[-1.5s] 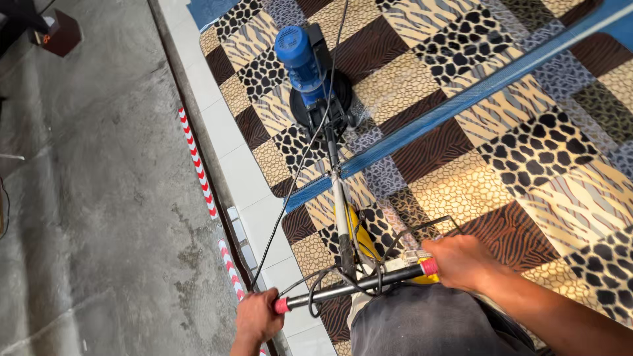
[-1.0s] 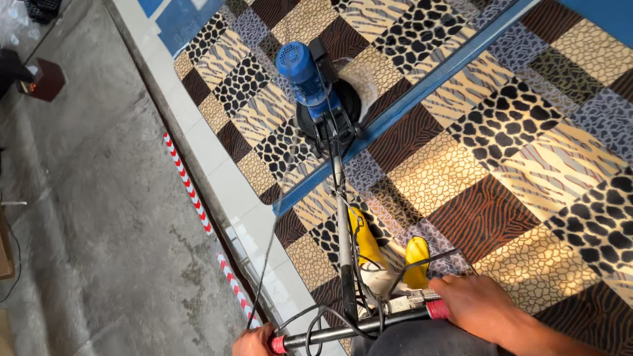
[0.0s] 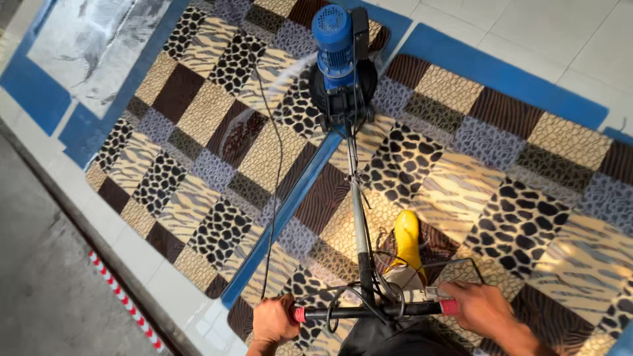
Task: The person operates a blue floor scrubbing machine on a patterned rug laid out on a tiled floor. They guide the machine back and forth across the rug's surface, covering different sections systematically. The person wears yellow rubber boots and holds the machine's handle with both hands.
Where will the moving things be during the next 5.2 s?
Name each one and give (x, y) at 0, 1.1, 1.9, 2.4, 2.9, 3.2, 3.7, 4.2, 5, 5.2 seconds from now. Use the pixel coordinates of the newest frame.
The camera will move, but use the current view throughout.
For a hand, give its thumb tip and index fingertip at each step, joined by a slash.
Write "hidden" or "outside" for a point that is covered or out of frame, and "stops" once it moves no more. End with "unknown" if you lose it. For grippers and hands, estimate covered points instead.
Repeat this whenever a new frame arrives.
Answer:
blue floor scrubbing machine: (341, 89) outside outside outside outside outside outside outside (174, 34) (178, 42)
left hand: (293, 312)/(291, 301) (348, 161)/(340, 156) (299, 93)/(293, 92) (232, 33)/(231, 37) outside outside (251, 15)/(251, 20) (287, 36)/(285, 41) (364, 46)/(357, 54) (380, 46)/(377, 53)
right hand: (459, 305)/(438, 279) (505, 93)/(492, 82) (424, 25)/(416, 19) outside outside outside outside outside outside outside

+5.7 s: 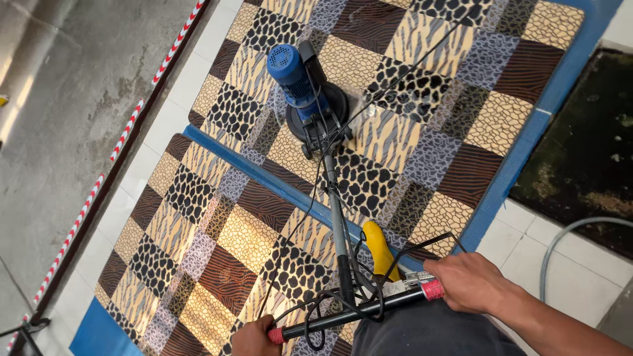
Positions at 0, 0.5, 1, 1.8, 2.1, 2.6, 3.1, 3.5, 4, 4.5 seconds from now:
blue floor scrubbing machine: (315, 114) (415, 100) (509, 36) outside outside outside outside outside outside outside
left hand: (279, 333)/(274, 330) (315, 321)/(306, 310) (351, 234)/(347, 224) (380, 154)/(380, 151) (377, 162)/(377, 159) (382, 160)/(375, 157) (351, 118)/(347, 116) (301, 77)/(299, 78) (254, 44)/(254, 45) (229, 24)/(227, 27)
right hand: (452, 288)/(438, 277) (526, 321)/(510, 304) (539, 287)/(540, 275) (526, 219)/(527, 215) (531, 203)/(533, 198) (535, 145)/(523, 139) (502, 73)/(491, 71) (437, 41)/(425, 42) outside outside

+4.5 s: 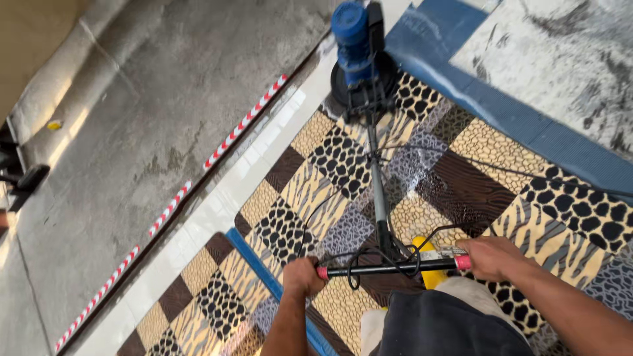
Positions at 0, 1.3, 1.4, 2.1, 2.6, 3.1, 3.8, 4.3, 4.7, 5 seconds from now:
blue floor scrubbing machine: (362, 82) (266, 194) (273, 197) (370, 222) (480, 255) (618, 327) outside outside outside outside
left hand: (320, 279)/(316, 272) outside outside outside outside (343, 355)/(342, 344) outside outside outside outside
right hand: (478, 265)/(466, 256) outside/(352, 354) outside outside outside outside outside outside outside outside

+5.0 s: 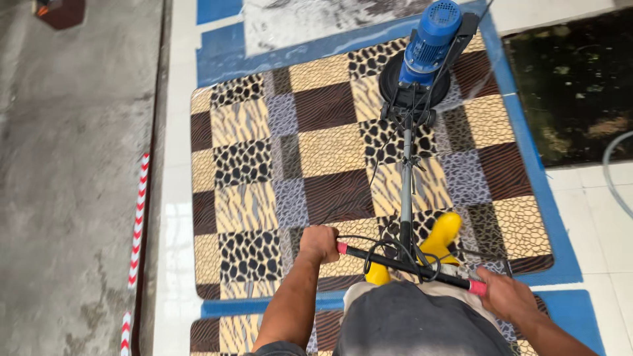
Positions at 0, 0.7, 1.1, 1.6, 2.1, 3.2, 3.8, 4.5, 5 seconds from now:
blue floor scrubbing machine: (413, 84) (332, 153) (280, 212) (205, 279) outside outside (352, 252) (400, 85) outside
left hand: (330, 252)/(331, 244) outside outside outside outside outside outside (302, 242)/(303, 235) (334, 171)/(332, 171)
right hand: (486, 296)/(482, 282) (471, 347)/(462, 330) outside outside outside outside outside (456, 300)/(452, 276) (464, 210)/(459, 204)

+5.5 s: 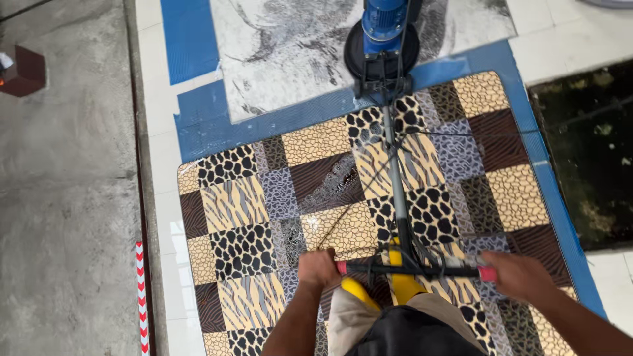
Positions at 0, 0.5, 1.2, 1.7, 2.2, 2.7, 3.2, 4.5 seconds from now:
blue floor scrubbing machine: (382, 53) (270, 37) (179, 58) (220, 66) (317, 17) outside outside outside
left hand: (332, 271)/(329, 262) (233, 225)/(235, 219) (166, 263)/(170, 256) (193, 278)/(194, 273) (216, 222)/(216, 211) (254, 120)/(255, 116) (280, 47)/(283, 43) (198, 144)/(198, 142)
right hand: (498, 278)/(488, 269) (382, 214)/(369, 201) (305, 214)/(299, 205) (327, 217)/(325, 214) (382, 212)/(377, 208) (387, 202)/(387, 194) (375, 159)/(378, 152) (323, 125)/(323, 114)

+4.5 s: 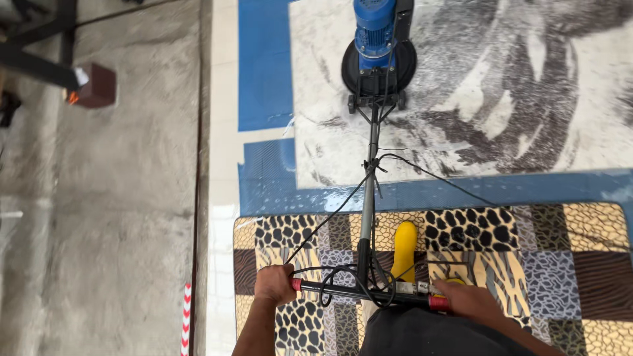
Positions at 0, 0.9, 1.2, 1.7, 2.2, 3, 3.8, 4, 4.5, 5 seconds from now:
blue floor scrubbing machine: (377, 68) (324, 88) (363, 62) (484, 4) outside outside outside outside outside (273, 10)
left hand: (291, 285)/(289, 280) (277, 310)/(267, 299) (274, 277)/(275, 269) (309, 187)/(308, 179) (388, 91)/(389, 87) (430, 54)/(428, 50) (297, 144)/(300, 140) (277, 159)/(278, 155) (240, 165)/(242, 163) (255, 205)/(253, 199)
right hand: (438, 310)/(436, 286) (439, 292)/(423, 268) (458, 289)/(436, 254) (473, 258)/(471, 226) (539, 196)/(537, 169) (592, 139)/(583, 122) (457, 163)/(447, 143) (435, 164)/(419, 143) (395, 132)/(376, 120) (395, 157)/(379, 141)

